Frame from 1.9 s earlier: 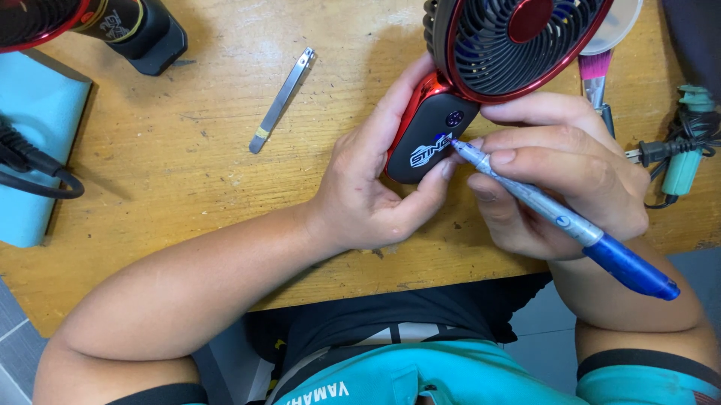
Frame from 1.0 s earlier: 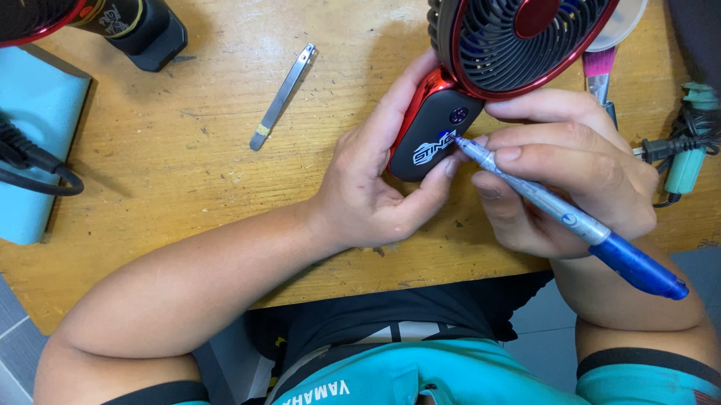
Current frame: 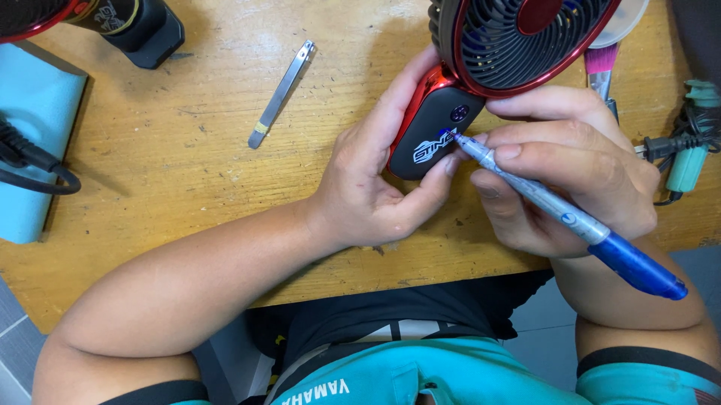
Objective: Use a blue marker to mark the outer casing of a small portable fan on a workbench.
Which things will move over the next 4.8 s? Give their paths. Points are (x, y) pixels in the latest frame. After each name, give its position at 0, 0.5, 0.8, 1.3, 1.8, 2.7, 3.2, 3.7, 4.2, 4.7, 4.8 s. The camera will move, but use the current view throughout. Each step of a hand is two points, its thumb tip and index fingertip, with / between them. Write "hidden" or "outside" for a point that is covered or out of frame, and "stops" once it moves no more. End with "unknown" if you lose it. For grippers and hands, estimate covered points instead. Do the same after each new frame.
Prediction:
red and black portable fan: (474, 83) (475, 83) (467, 84) (457, 76) stops
blue and silver marker: (569, 216) (571, 215) (591, 213) (580, 205) (572, 205) stops
left hand: (448, 164)/(425, 53) (451, 163)/(426, 53) (460, 167)/(445, 69) (460, 163)/(439, 59) (454, 164)/(432, 58) stops
right hand: (470, 170)/(498, 153) (470, 168)/(501, 151) (486, 177)/(525, 145) (469, 170)/(507, 140) (467, 166)/(500, 142) (466, 160)/(499, 142) (463, 161)/(496, 147) (466, 160)/(499, 142) (471, 160)/(504, 142) (471, 160)/(504, 143) (469, 161)/(498, 147)

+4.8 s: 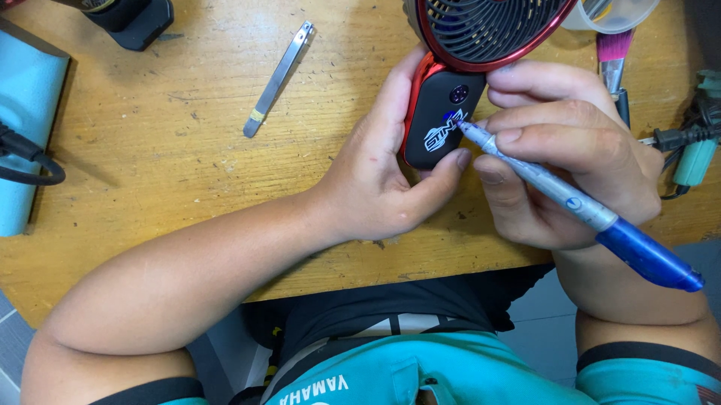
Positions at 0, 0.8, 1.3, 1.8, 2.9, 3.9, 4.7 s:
red and black portable fan: (466, 66) (465, 70) (465, 70) (467, 70) (470, 71) (480, 58) (493, 53)
blue and silver marker: (579, 205) (578, 206) (577, 208) (580, 209) (592, 214) (630, 215) (636, 218)
left hand: (460, 158)/(438, 43) (458, 157)/(440, 47) (461, 158)/(438, 47) (460, 158)/(441, 47) (462, 159)/(442, 45) (453, 158)/(449, 42) (398, 103)/(459, 12)
right hand: (475, 155)/(507, 140) (475, 156)/(506, 141) (473, 159)/(503, 144) (475, 159)/(507, 143) (480, 160)/(517, 143) (513, 175)/(556, 141) (509, 174)/(553, 141)

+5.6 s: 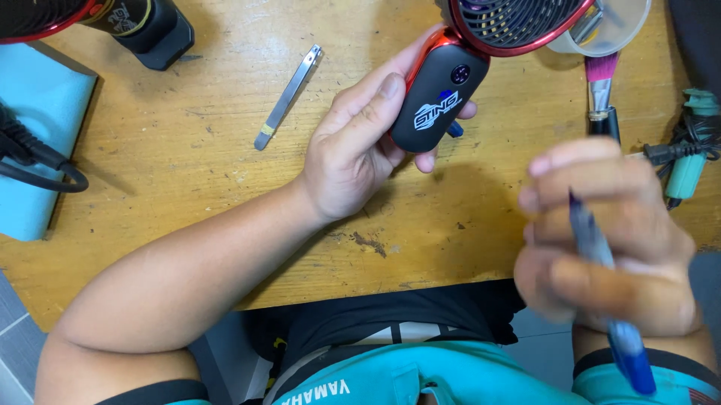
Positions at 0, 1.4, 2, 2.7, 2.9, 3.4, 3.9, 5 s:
red and black portable fan: (473, 52) (489, 60) (477, 65) stops
blue and silver marker: (608, 289) (594, 210) (591, 227) (569, 220) (568, 219) (564, 220) (564, 215) (567, 214)
left hand: (394, 86)/(439, 31) (414, 103)/(453, 50) (413, 113)/(454, 63) (414, 114)/(451, 61) stops
right hand: (524, 268)/(561, 278) (548, 191)/(597, 149) (496, 208)/(527, 178) (475, 191)/(518, 170) (474, 181)/(516, 167) (471, 187)/(512, 169) (470, 176)/(515, 161) (472, 177)/(514, 159)

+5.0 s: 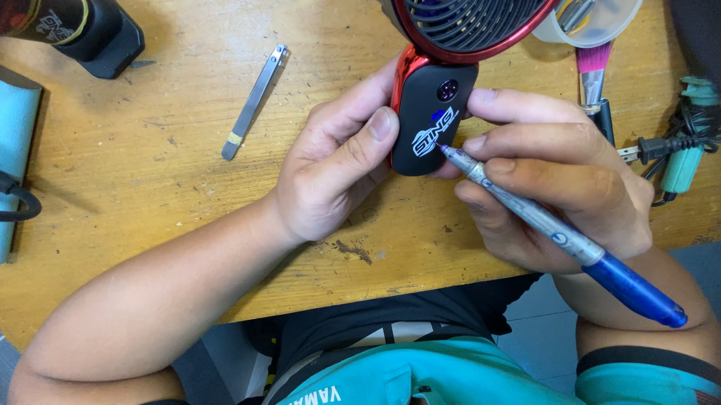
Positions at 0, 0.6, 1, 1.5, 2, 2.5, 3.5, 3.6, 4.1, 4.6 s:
right hand: (456, 188)/(501, 172) (461, 180)/(509, 160) (463, 179)/(508, 162) (457, 183)/(504, 167) (462, 178)/(510, 158) (455, 184)/(502, 169) (459, 182)/(508, 168) (457, 183)/(507, 171) stops

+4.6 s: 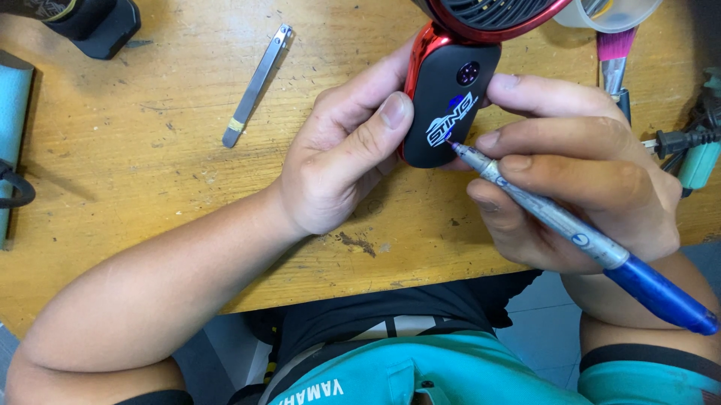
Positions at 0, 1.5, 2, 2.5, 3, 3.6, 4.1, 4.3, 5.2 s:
left hand: (400, 112)/(444, 37) (403, 112)/(437, 25) stops

